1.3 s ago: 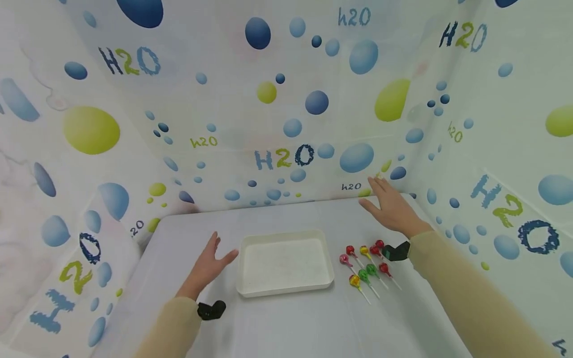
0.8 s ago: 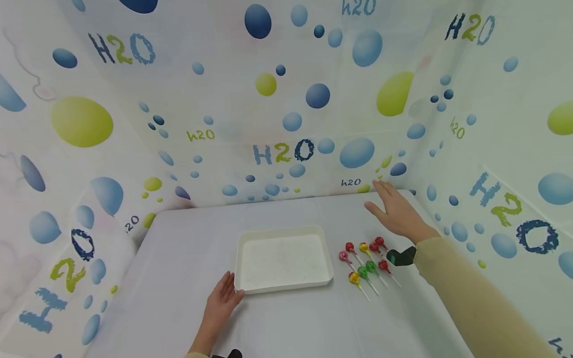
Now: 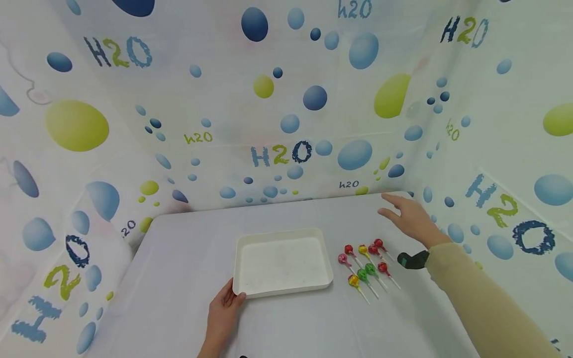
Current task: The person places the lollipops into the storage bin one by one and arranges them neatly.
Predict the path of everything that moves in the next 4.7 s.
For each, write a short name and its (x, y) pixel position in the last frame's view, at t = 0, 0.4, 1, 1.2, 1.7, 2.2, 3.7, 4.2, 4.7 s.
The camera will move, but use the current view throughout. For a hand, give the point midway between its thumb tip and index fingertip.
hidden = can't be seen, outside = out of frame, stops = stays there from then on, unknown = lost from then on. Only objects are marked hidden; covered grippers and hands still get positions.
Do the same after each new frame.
red lollipop: (379, 244) (379, 244) (379, 244) (379, 244) (379, 244) (383, 238) (289, 231) (248, 251) (243, 252)
right hand: (372, 203) (382, 215) (373, 238) (372, 241) (370, 244) (375, 238) (281, 229) (240, 250) (231, 254)

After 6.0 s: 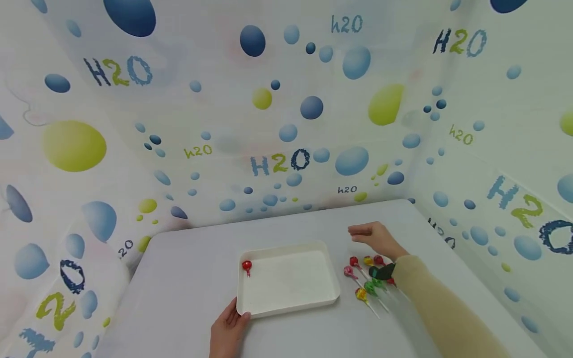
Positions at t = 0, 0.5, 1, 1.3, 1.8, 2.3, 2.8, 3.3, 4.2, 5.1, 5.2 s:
red lollipop: (379, 261) (379, 261) (378, 256) (377, 244) (360, 225) (315, 228) (266, 253) (258, 258) stops
left hand: (237, 303) (237, 303) (240, 301) (242, 298) (245, 293) (244, 292) (241, 296) stops
right hand: (342, 234) (372, 256) (370, 254) (370, 243) (353, 223) (307, 226) (259, 252) (249, 256) (248, 255) (308, 231) (325, 228)

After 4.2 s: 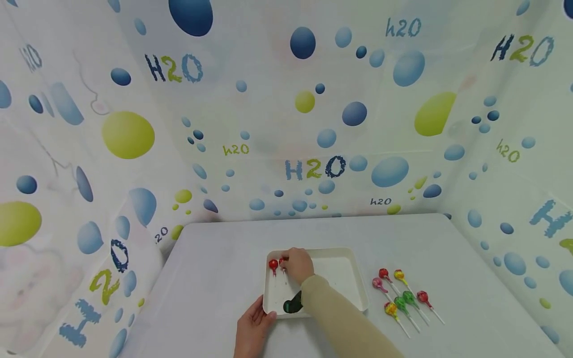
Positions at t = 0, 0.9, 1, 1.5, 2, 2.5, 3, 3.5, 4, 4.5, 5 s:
yellow lollipop: (399, 275) (399, 275) (399, 275) (399, 275) (402, 275) (403, 259) (370, 250) (312, 262) (293, 266) stops
right hand: (273, 260) (338, 243) (357, 242) (394, 264) (391, 272) (392, 257) (361, 247) (304, 259) (285, 265) stops

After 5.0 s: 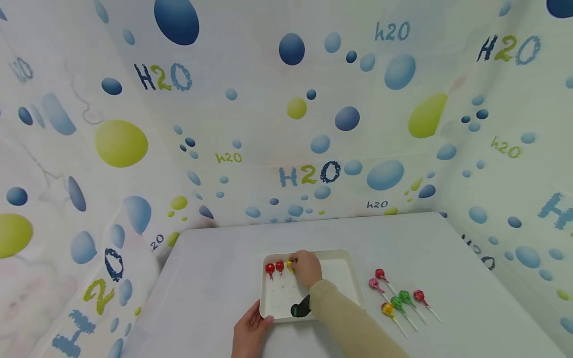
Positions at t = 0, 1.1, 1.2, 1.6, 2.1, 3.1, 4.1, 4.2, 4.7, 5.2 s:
red lollipop: (380, 274) (380, 274) (380, 274) (381, 276) (381, 265) (318, 255) (303, 269) stops
right hand: (282, 262) (372, 264) (373, 269) (371, 274) (371, 263) (311, 253) (294, 267) stops

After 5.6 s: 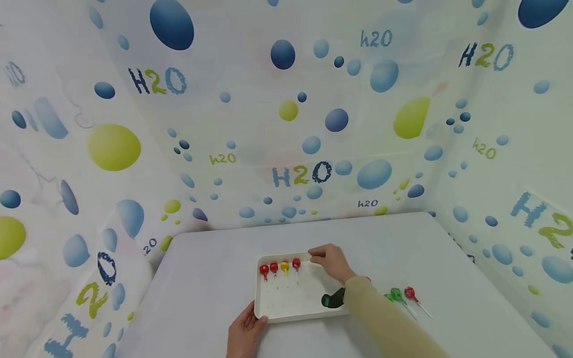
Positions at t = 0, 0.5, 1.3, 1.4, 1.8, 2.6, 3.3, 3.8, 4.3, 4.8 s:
red lollipop: (410, 293) (410, 293) (411, 292) (411, 291) (410, 291) (404, 265) (330, 256) (309, 263) stops
right hand: (303, 256) (371, 256) (401, 287) (401, 288) (402, 289) (395, 261) (323, 254) (302, 262) stops

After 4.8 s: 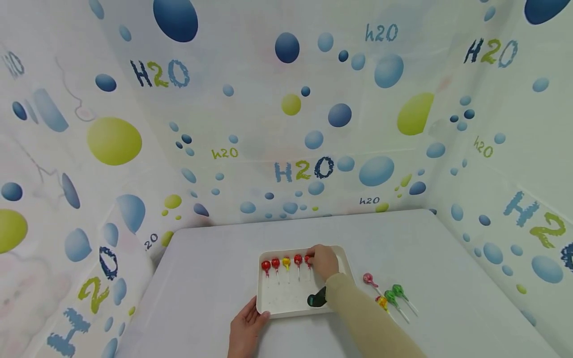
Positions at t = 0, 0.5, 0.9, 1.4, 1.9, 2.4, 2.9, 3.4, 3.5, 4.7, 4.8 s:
green lollipop: (397, 290) (397, 290) (397, 290) (397, 290) (398, 289) (398, 289) (388, 263) (345, 249) (337, 248) (320, 259) (320, 259)
right hand: (300, 258) (305, 255) (330, 255) (391, 262) (390, 286) (390, 286) (381, 260) (339, 246) (331, 246) (312, 258) (312, 258)

